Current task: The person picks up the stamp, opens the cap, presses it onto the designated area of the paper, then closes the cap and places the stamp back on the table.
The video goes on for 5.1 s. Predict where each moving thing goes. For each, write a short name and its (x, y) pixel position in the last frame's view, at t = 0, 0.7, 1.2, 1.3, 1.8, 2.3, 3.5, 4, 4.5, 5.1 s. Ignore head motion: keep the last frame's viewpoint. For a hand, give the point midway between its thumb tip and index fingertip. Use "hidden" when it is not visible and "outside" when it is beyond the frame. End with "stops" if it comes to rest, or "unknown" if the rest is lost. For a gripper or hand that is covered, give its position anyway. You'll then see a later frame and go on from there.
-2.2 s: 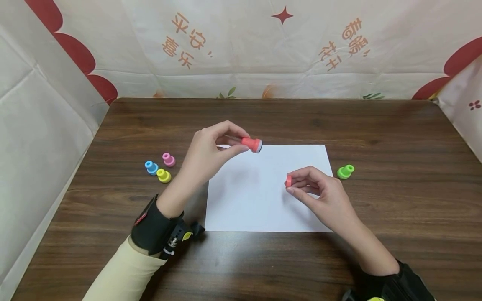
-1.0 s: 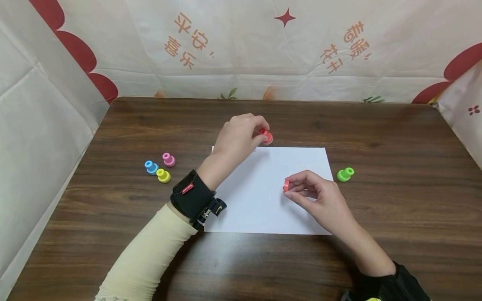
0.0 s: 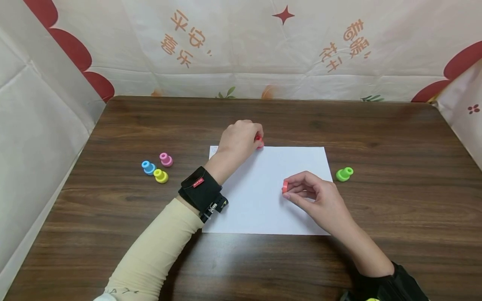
red stamp: (259, 140) (260, 143) (261, 144) (261, 144) (261, 144) (261, 143) (247, 137) (248, 171) (256, 185) (258, 191)
red stamp cap: (285, 186) (285, 187) (283, 187) (283, 187) (286, 189) (285, 190) (286, 189) (283, 190) (275, 191) (270, 192)
left hand: (269, 142) (267, 145) (267, 145) (267, 145) (267, 145) (268, 145) (249, 137) (251, 172) (260, 186) (263, 192)

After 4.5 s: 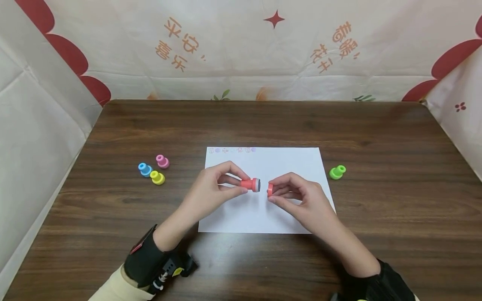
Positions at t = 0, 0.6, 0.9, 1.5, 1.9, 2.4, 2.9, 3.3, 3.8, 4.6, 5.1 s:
red stamp: (252, 185) (253, 190) (254, 191) (254, 192) (255, 194) (255, 194) (255, 195) (253, 195) (253, 194) (266, 181) (302, 156)
red stamp cap: (270, 190) (265, 191) (265, 192) (264, 192) (264, 193) (264, 194) (264, 195) (261, 195) (261, 195) (271, 185) (302, 162)
left hand: (255, 186) (258, 191) (258, 192) (259, 193) (259, 194) (260, 195) (260, 196) (257, 195) (260, 195) (245, 180) (208, 168)

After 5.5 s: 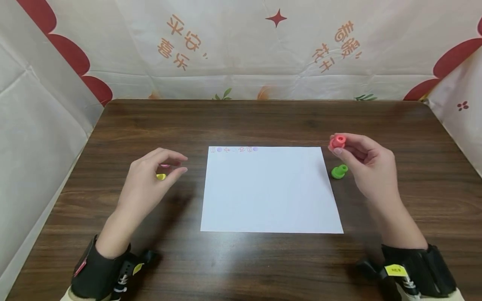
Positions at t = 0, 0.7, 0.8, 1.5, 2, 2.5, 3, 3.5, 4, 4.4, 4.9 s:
red stamp: (339, 140) (354, 150) (353, 153) (353, 159) stops
red stamp cap: (335, 145) (350, 155) (349, 157) (348, 162) stops
yellow stamp: (161, 176) (161, 176) (161, 176) (161, 176) (161, 176) (161, 176) (158, 179) (156, 175) (161, 171) (168, 167) (188, 168)
yellow stamp cap: (161, 181) (161, 181) (161, 181) (161, 181) (161, 181) (161, 181) (161, 183) (161, 177) (166, 171) (175, 166) (195, 167)
left hand: (193, 166) (179, 167) (178, 167) (177, 168) (169, 165) (164, 172) (164, 178) (161, 174) (165, 170) (173, 168) (193, 171)
right hand: (343, 144) (362, 151) (360, 154) (360, 161) (361, 162) (360, 162) (361, 163) (364, 159) (375, 150) (366, 146) (341, 152)

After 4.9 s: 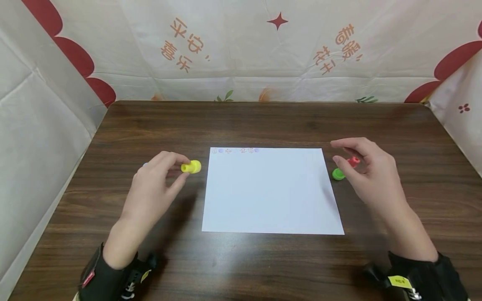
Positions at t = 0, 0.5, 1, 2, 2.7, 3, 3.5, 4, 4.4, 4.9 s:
yellow stamp: (191, 167) (210, 174) (227, 180) (245, 192) (225, 179) (227, 176) (235, 160) (249, 148) (259, 143) (265, 141)
yellow stamp cap: (197, 166) (217, 172) (234, 179) (254, 191) (271, 184) (274, 184) (279, 182) (278, 185) (275, 189) (274, 189)
left hand: (195, 171) (213, 179) (229, 184) (248, 194) (226, 181) (229, 178) (238, 161) (253, 148) (265, 142) (273, 139)
right hand: (341, 153) (319, 161) (295, 174) (259, 194) (278, 188) (280, 188) (285, 187) (285, 189) (282, 192) (281, 193)

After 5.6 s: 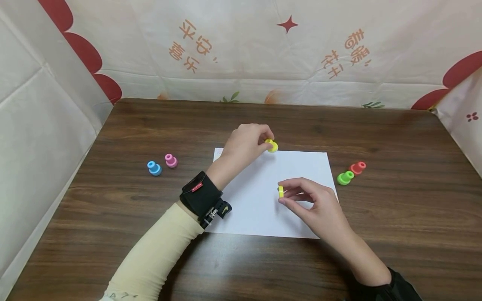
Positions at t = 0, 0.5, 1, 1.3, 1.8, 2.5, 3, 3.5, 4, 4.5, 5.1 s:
yellow stamp: (272, 145) (271, 148) (270, 150) (271, 150) (272, 152) (272, 151) (272, 151) (273, 148) (273, 149) (259, 180) (263, 196)
yellow stamp cap: (280, 193) (281, 193) (281, 192) (281, 192) (281, 192) (283, 192) (284, 194) (289, 195) (292, 193) (284, 190) (275, 195)
left hand: (280, 145) (279, 147) (278, 148) (279, 149) (279, 150) (280, 150) (280, 150) (280, 150) (279, 147) (264, 180) (268, 196)

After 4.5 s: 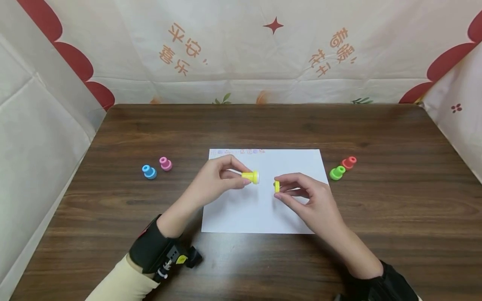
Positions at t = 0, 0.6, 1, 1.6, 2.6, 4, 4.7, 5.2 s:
yellow stamp: (251, 177) (255, 192) (257, 195) (258, 198) (278, 188) (354, 153) (372, 159) (365, 163)
yellow stamp cap: (276, 186) (267, 191) (266, 195) (266, 198) (288, 189) (360, 159) (363, 161) (359, 167)
left hand: (256, 177) (260, 193) (264, 196) (264, 200) (247, 192) (174, 161) (146, 156) (152, 161)
right hand: (284, 191) (274, 195) (273, 199) (270, 202) (287, 192) (362, 155) (373, 159) (373, 165)

